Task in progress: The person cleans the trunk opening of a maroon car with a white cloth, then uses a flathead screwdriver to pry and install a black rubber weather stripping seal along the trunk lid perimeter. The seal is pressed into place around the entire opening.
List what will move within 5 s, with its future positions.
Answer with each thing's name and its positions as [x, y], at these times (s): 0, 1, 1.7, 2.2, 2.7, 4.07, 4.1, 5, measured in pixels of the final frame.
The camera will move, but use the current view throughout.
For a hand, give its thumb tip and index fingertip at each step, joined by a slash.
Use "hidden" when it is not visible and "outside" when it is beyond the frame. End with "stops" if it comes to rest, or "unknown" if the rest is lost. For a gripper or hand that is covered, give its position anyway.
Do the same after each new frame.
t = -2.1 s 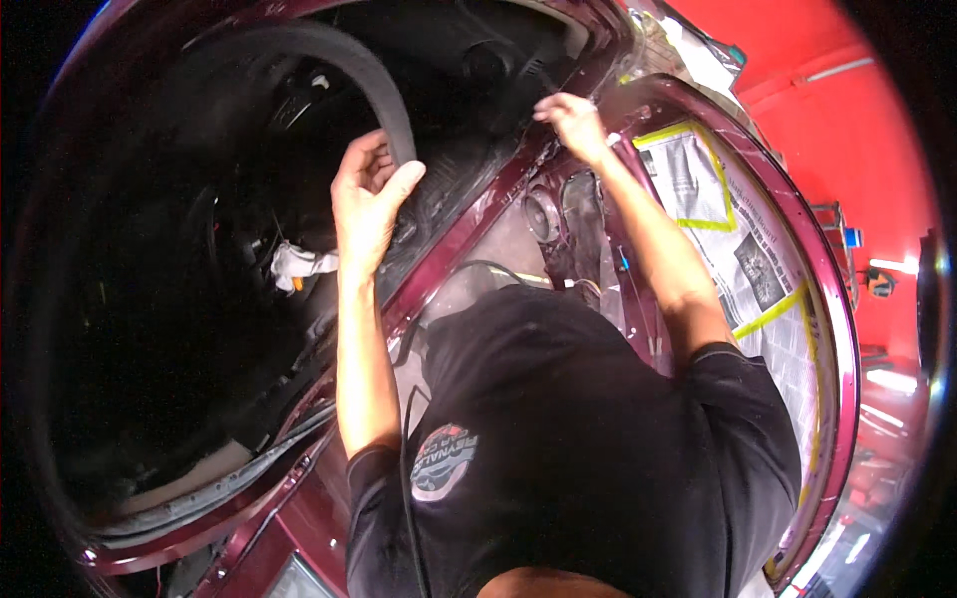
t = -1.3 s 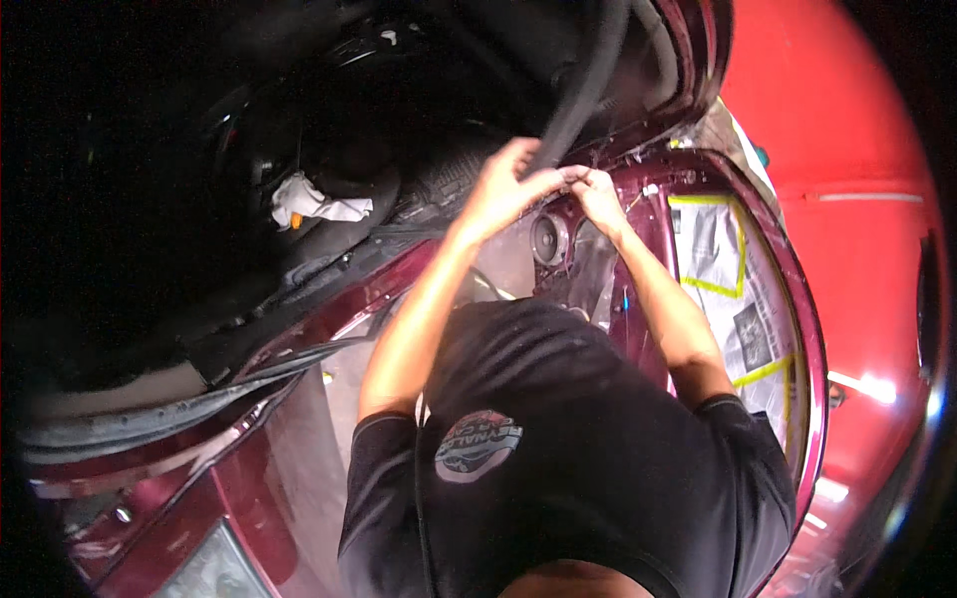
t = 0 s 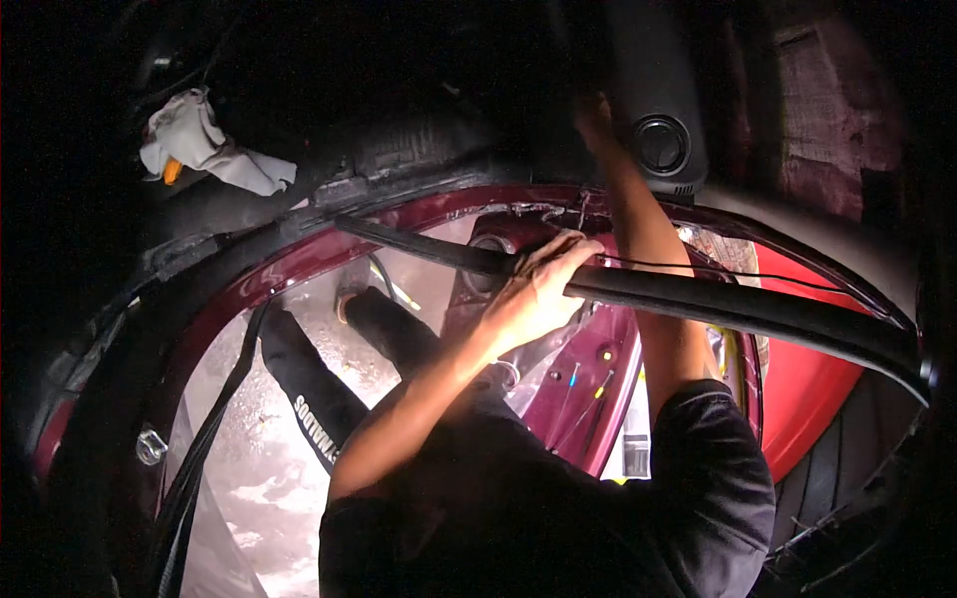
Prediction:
black rubber weatherstrip seal: [665, 295] [663, 279] [643, 303] stops
thin black cable with bundled end: [703, 271] [697, 270] [662, 320] [650, 325] [648, 303] [592, 455] [594, 463] [585, 416]
left hand: [576, 293]/[595, 248] [566, 273]/[588, 218] [541, 24]/[522, 25] [517, 21]/[499, 22] [460, 62]/[447, 57] [494, 262]/[506, 241] [496, 270]/[509, 247] [502, 303]/[513, 285]
right hand: [560, 110]/[562, 93] [580, 101]/[580, 101] [572, 131]/[577, 118] [545, 128]/[552, 111] [565, 119]/[564, 106] [580, 133]/[576, 117] [590, 138]/[584, 122] [565, 178]/[551, 163]

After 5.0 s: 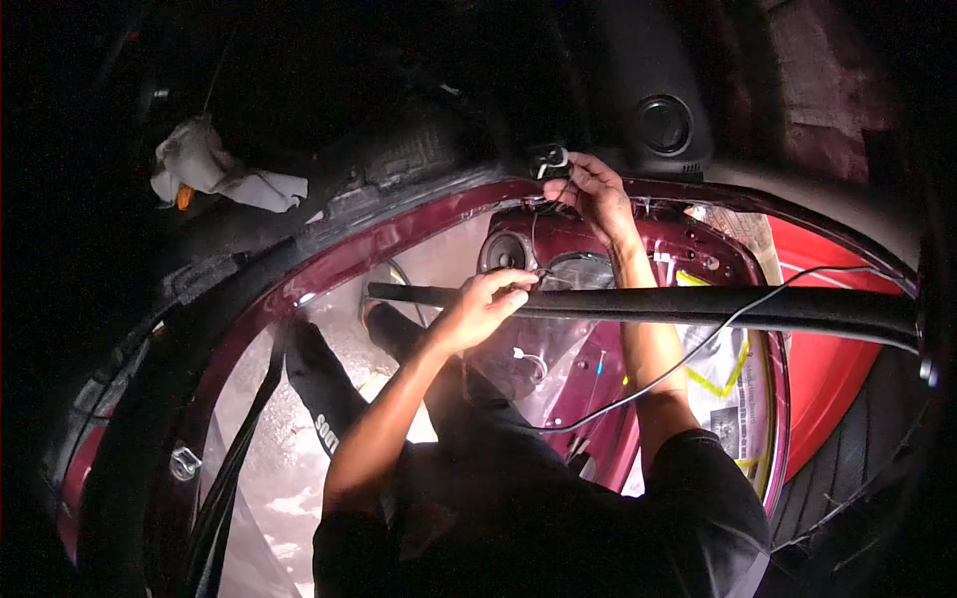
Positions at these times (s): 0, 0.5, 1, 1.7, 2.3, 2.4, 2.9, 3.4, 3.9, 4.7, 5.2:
thin black cable with bundled end: [613, 405] [611, 437] [537, 306] [450, 236] [631, 146] [649, 119] [523, 44] outside outside [834, 163] [806, 145]
left hand: [524, 297]/[533, 279] [537, 255]/[552, 236] [550, 156]/[552, 139] [564, 98]/[577, 76] [711, 25]/[705, 28] [710, 8]/[715, 19] outside/[638, 1] [498, 129]/[501, 128] [544, 126]/[541, 118] [875, 171]/[836, 105] [883, 250]/[888, 153]
right hand: [576, 169]/[561, 155] [605, 129]/[604, 114] [566, 147]/[560, 126] [624, 97]/[628, 88] [671, 138]/[671, 129] [660, 129]/[665, 128] [681, 87]/[689, 84] [662, 111]/[664, 103] [692, 131]/[689, 121] [740, 212]/[742, 172] [779, 209]/[776, 172]

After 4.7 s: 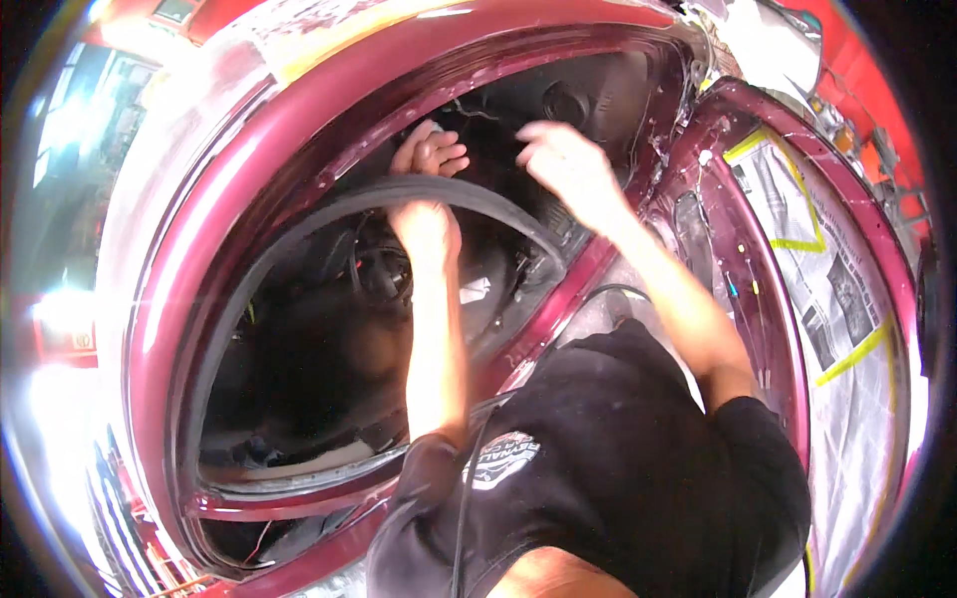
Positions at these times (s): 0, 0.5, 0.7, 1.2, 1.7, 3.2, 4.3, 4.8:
black rubber weatherstrip seal: [419, 188] [442, 156] [443, 153] [426, 126] [438, 117] [531, 85] [537, 110] [549, 116]
thin black cable with bundled end: [471, 111] [482, 110] [465, 108] [506, 141] hidden [583, 162] hidden [579, 119]
left hand: [423, 143]/[426, 123] [444, 163]/[408, 126] [429, 164]/[405, 134] [394, 137]/[438, 149] [393, 145]/[438, 147] [491, 90]/[513, 102] [496, 105]/[507, 95] [498, 104]/[501, 84]
right hand: [539, 163]/[532, 135] [521, 150]/[521, 119] [487, 128]/[483, 106] [517, 84]/[519, 84] [518, 120]/[522, 90] [570, 100]/[578, 81] [581, 101]/[543, 87] [606, 123]/[584, 122]

